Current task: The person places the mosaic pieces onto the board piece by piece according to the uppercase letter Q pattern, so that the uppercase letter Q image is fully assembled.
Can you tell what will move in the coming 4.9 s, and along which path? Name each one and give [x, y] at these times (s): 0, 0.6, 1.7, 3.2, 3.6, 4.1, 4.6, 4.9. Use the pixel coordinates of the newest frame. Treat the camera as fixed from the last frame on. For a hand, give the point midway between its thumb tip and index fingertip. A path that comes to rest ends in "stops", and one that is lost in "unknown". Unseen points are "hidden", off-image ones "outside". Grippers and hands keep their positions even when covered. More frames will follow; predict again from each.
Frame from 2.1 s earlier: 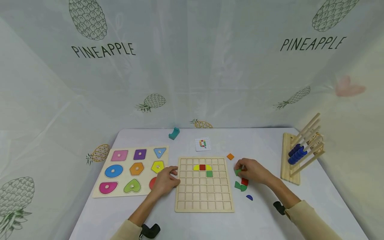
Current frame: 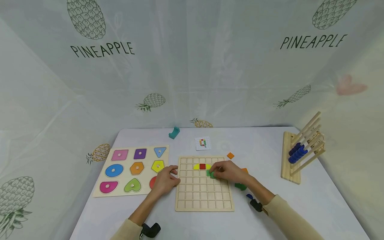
right hand: [214, 176] [210, 180] [211, 182] [224, 163] [233, 158] [232, 158] [232, 160] [232, 161]

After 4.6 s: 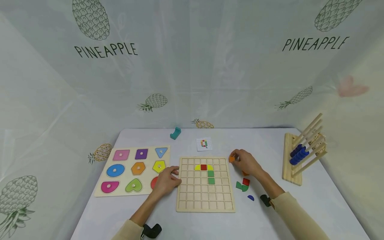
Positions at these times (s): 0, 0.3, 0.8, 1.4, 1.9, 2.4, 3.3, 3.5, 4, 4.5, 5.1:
orange square tile: [232, 159] [231, 160] [226, 159] [211, 160] [200, 166] [197, 172] stops
right hand: [234, 161] [234, 162] [228, 160] [212, 161] [201, 167] [198, 173] [198, 175] [199, 175] [202, 174] [219, 169] [242, 170]

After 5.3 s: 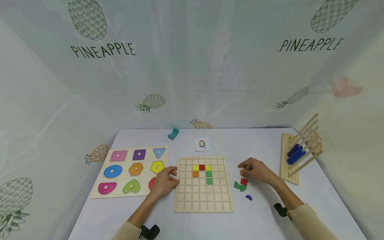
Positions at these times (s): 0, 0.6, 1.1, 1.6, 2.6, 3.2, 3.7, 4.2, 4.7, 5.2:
orange square tile: [243, 172] [243, 172] [244, 172] [244, 172] [211, 168] [197, 177] [196, 180] stops
right hand: [243, 171] [246, 173] [246, 175] [245, 174] [212, 168] [197, 178] [195, 181] stops

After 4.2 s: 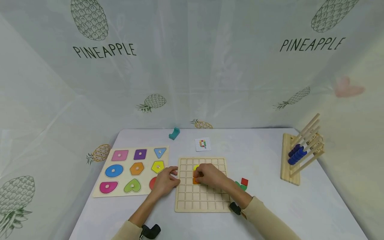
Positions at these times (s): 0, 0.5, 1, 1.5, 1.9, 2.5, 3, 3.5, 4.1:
right hand: [196, 182] [196, 182] [196, 182] [196, 182] [196, 182] [215, 174] [238, 179] [242, 189] [245, 191]

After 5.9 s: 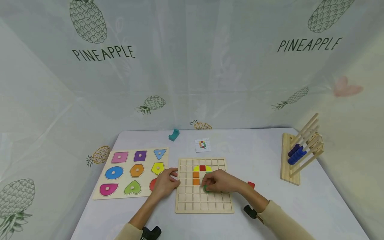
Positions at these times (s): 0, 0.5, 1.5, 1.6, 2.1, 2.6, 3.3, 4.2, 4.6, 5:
green quarter-circle tile: [206, 189] [198, 188] stops
red square tile: [251, 185] [251, 185] [251, 185] [251, 185] [251, 185] [251, 185] [251, 185] [249, 186] [246, 185] [229, 183]
right hand: [206, 191] [197, 191] [195, 192] [195, 193] [196, 193] [210, 184] [250, 184] [251, 189] [248, 187] [229, 185]

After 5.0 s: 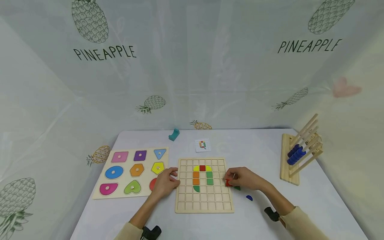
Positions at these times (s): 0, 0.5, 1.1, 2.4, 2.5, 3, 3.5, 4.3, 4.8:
red square tile: [229, 183] [209, 187] [204, 187] stops
right hand: [229, 184] [209, 189] [203, 188] [203, 192] [203, 192] [203, 192] [212, 185] [237, 187] [239, 188]

